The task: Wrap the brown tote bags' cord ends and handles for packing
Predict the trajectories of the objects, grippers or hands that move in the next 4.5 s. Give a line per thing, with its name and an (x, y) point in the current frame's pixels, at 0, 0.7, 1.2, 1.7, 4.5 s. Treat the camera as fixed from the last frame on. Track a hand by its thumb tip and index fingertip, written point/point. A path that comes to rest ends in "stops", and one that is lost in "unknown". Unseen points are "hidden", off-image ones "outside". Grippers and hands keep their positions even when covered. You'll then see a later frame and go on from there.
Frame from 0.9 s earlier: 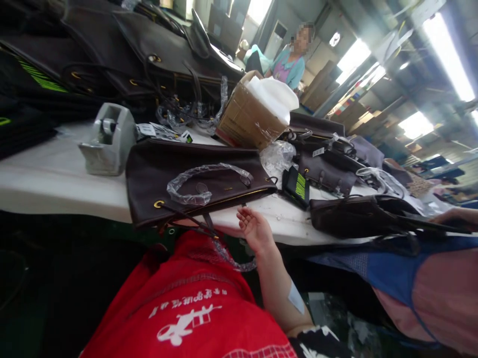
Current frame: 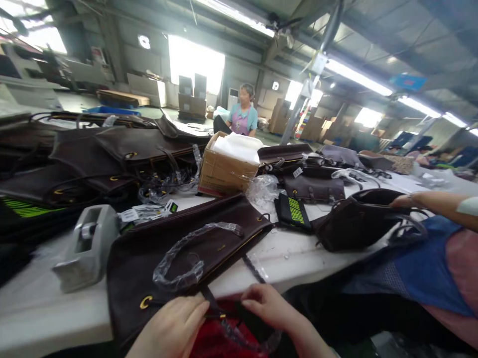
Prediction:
brown leather tote bag: (183, 254) (185, 254) (183, 257) (179, 259) (190, 241)
left hand: (194, 319)/(214, 302) outside/(187, 344) unknown
right hand: (247, 304)/(243, 305) outside/(265, 353) (284, 312)/(277, 312) (286, 305)/(280, 299) (192, 249)/(190, 246)

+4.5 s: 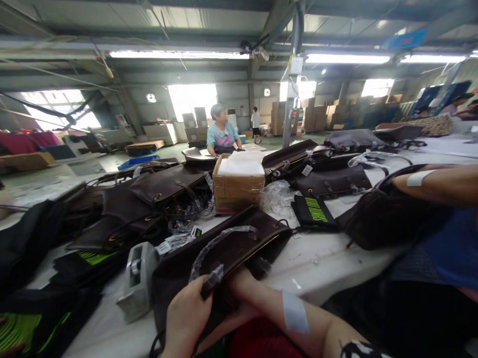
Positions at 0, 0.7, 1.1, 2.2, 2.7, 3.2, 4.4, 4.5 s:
brown leather tote bag: (215, 261) (209, 280) (216, 263) (219, 252) (214, 260) (209, 267) (214, 272) (213, 269)
right hand: (218, 268)/(217, 265) (302, 315)/(275, 291) (289, 301)/(289, 307) unknown

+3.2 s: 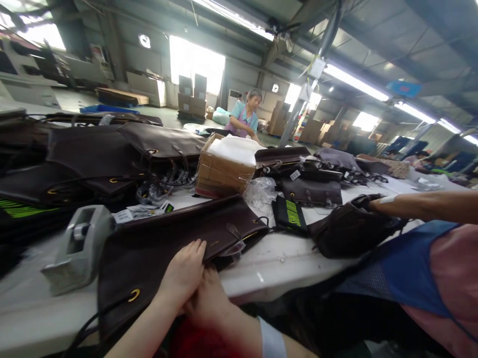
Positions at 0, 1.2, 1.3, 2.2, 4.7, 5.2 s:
brown leather tote bag: (176, 249) (180, 254) (179, 251) (188, 233) (186, 238) (189, 238)
right hand: (183, 298)/(185, 269) (235, 258)/(239, 269) (234, 256)/(239, 272) (235, 236)/(235, 231) unknown

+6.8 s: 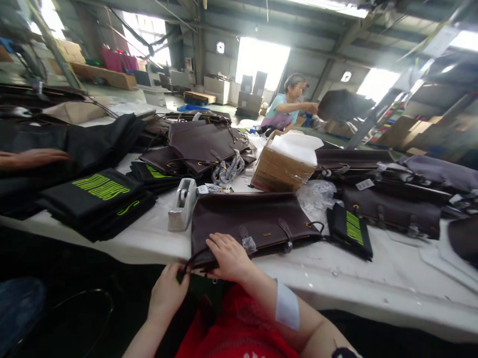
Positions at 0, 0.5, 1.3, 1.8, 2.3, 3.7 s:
left hand: (186, 270)/(185, 272) (188, 273)/(192, 267) (191, 268)/(200, 276) (203, 279)/(210, 282) (202, 277)/(207, 290) (206, 292)/(205, 309)
right hand: (211, 271)/(207, 241) (206, 261)/(207, 237) (200, 260)/(195, 241) (199, 259)/(199, 240) (198, 257)/(201, 240) (203, 259)/(204, 230)

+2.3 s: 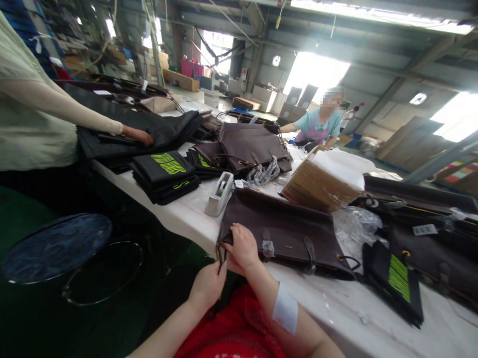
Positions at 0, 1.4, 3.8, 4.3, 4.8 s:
left hand: (226, 262)/(227, 276) (229, 276)/(224, 291) unknown
right hand: (225, 243)/(230, 229) (228, 246)/(235, 221) (240, 228)/(240, 216) (241, 246)/(242, 223) (240, 242)/(244, 222)

